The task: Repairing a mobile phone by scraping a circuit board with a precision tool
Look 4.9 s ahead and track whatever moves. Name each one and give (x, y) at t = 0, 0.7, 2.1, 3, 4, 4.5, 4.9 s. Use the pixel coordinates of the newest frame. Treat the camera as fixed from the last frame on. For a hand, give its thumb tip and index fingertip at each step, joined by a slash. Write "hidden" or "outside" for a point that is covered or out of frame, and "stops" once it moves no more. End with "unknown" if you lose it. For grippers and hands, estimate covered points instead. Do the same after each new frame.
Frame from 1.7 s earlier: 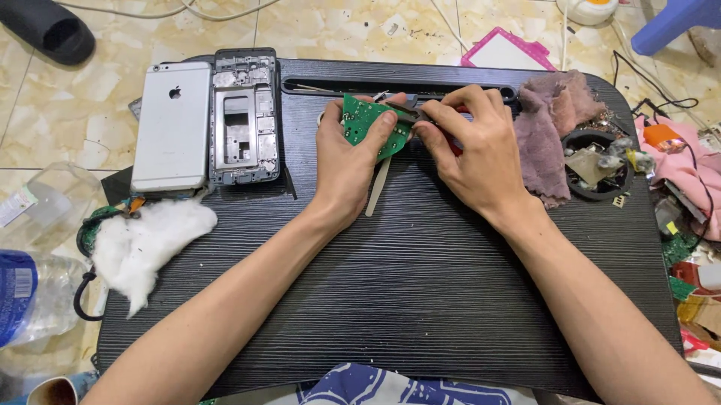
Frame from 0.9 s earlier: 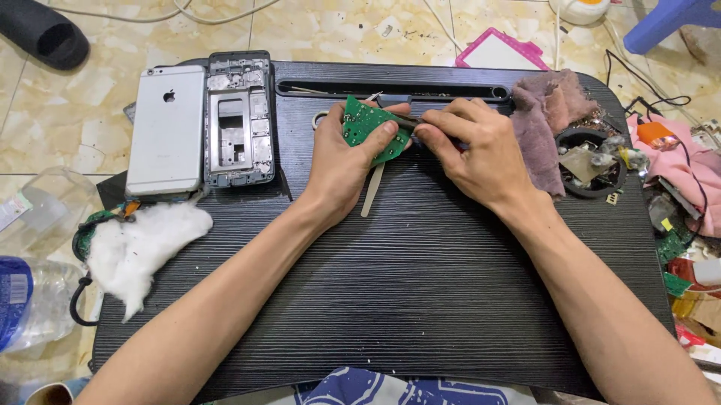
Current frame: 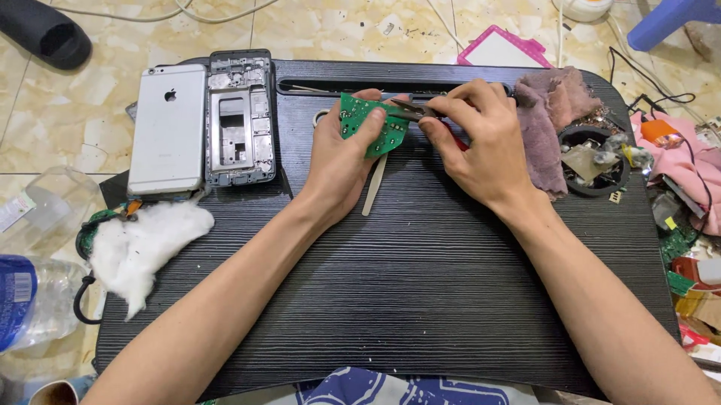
left hand: (383, 109)/(382, 92) (362, 107)/(378, 98) (364, 108)/(376, 101) (366, 107)/(380, 106) (371, 105)/(386, 112) (378, 106)/(391, 110) (370, 104)/(388, 106)
right hand: (424, 117)/(430, 108) (419, 125)/(421, 114) (416, 129)/(422, 119) (423, 124)/(430, 120) (425, 118)/(428, 124) (432, 116)/(430, 130) (428, 114)/(430, 117)

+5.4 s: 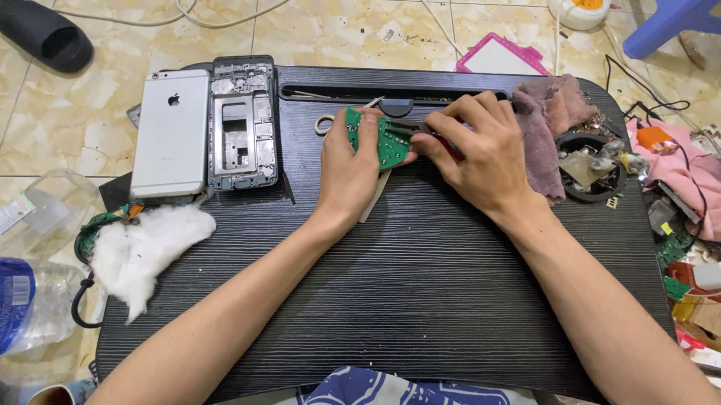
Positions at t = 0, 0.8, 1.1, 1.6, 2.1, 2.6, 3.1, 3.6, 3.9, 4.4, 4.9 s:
left hand: (358, 115)/(373, 114) (355, 114)/(370, 115) (359, 113)/(372, 111) (363, 112)/(374, 109) (361, 111)/(371, 106) (389, 118)/(383, 111) (395, 119)/(386, 109) (372, 110)/(378, 105) (362, 114)/(367, 106) stops
right hand: (415, 133)/(427, 125) (415, 137)/(429, 128) (416, 129)/(426, 123) (414, 130)/(446, 121) (418, 127)/(459, 147) (420, 129)/(456, 148) (423, 130)/(466, 154) (421, 123)/(464, 149) (419, 128)/(460, 149) (417, 132)/(455, 150) (415, 133)/(453, 149)

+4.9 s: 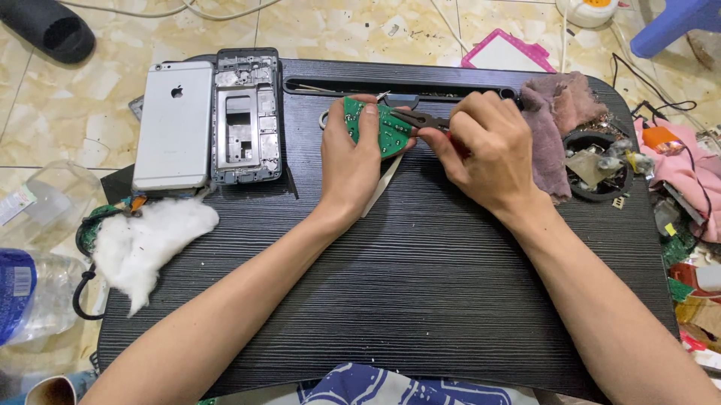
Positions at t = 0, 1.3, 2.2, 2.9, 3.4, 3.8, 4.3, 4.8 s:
left hand: (367, 108)/(374, 96) (374, 108)/(382, 101) (378, 103)/(386, 103) (372, 104)/(381, 106) (379, 104)/(382, 103) (373, 105)/(379, 106) (382, 106)/(385, 110) (374, 100)/(385, 102)
right hand: (423, 128)/(460, 145) (428, 128)/(467, 151) (430, 125)/(474, 151) (424, 127)/(467, 151) (425, 127)/(467, 151) (422, 134)/(464, 154) (426, 121)/(468, 146) (429, 120)/(461, 147)

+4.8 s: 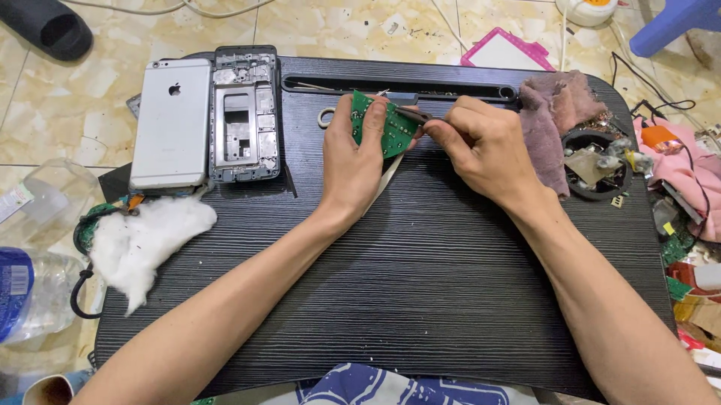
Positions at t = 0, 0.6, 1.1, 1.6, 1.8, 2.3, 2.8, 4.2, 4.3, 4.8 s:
green circuit board: (384, 124) (379, 128) (372, 123) (364, 122) (365, 122) (366, 121) (383, 128) (388, 132) (386, 133) (395, 132)
red-handled pliers: (446, 124) (440, 131) (465, 108) (484, 114) (490, 113) stops
metal tweezers: (390, 173) (390, 173) (390, 173) (390, 173) (390, 173) (414, 154) (459, 98) (464, 133) (452, 145) (477, 114)
left hand: (373, 99)/(384, 101) (370, 102)/(377, 108) (362, 105)/(373, 104) (352, 109)/(359, 105) (350, 108)/(361, 103) (351, 108)/(362, 102) (379, 105)/(383, 110) (379, 110)/(386, 108) (377, 111)/(385, 109) (387, 110)/(393, 106)
right hand: (428, 120)/(460, 147) (420, 135)/(459, 151) (448, 108)/(470, 117) (466, 124)/(477, 109) (446, 144)/(432, 130) (437, 149)/(430, 147) (449, 121)/(448, 81) (415, 131)/(434, 129) (410, 136)/(424, 139) (434, 107)/(453, 114)

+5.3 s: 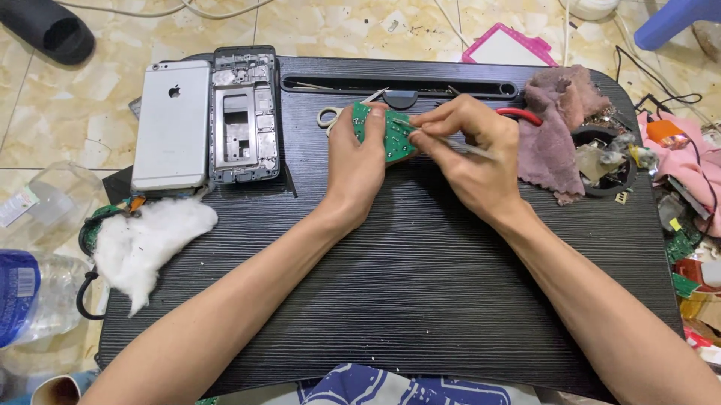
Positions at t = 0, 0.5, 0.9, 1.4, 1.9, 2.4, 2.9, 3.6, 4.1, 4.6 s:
green circuit board: (384, 130) (390, 130) (386, 129) (387, 128) (385, 127) (391, 126) (388, 127) (400, 132) (405, 131) (383, 119)
metal tweezers: (446, 141) (469, 116) (460, 130) (466, 127) (495, 101) (477, 108) (460, 119) (466, 114) (472, 113) (478, 116)
left hand: (375, 110)/(386, 107) (366, 110)/(377, 105) (380, 107)/(386, 105) (370, 108)/(382, 106) (375, 102)/(381, 108) (397, 120)/(389, 105) (401, 124)/(387, 101) (403, 121)/(403, 106) (414, 123)/(397, 102) (383, 113)/(361, 97)
right hand: (408, 133)/(420, 134) (426, 112)/(443, 120) (412, 127)/(431, 129) (417, 125)/(439, 130) (455, 87)/(473, 92) (445, 100)/(463, 98) (421, 119)/(442, 115) (427, 112)/(448, 107) (432, 107)/(449, 102) (434, 107)/(453, 105)

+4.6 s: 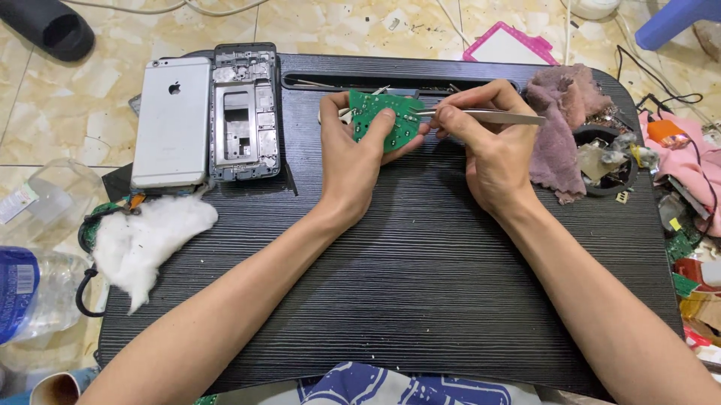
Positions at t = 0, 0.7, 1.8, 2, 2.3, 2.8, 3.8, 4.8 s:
green circuit board: (384, 118) (382, 123) (382, 123) (382, 123) (381, 121) (380, 123) (386, 121) (402, 120)
metal tweezers: (480, 116) (465, 123) (466, 124) (466, 125) (467, 122) (463, 126) (457, 127) (458, 121)
left hand: (384, 112)/(363, 95) (372, 112)/(365, 91) (372, 112)/(369, 93) (373, 115)/(369, 96) (372, 111)/(369, 92) (370, 113)/(367, 93) (366, 113)/(375, 95) (377, 92)/(406, 84)
right hand: (436, 107)/(455, 104) (425, 126)/(435, 111) (422, 127)/(437, 116) (423, 128)/(435, 118) (424, 122)/(435, 113) (421, 127)/(433, 118) (416, 132)/(427, 115) (431, 127)/(429, 111)

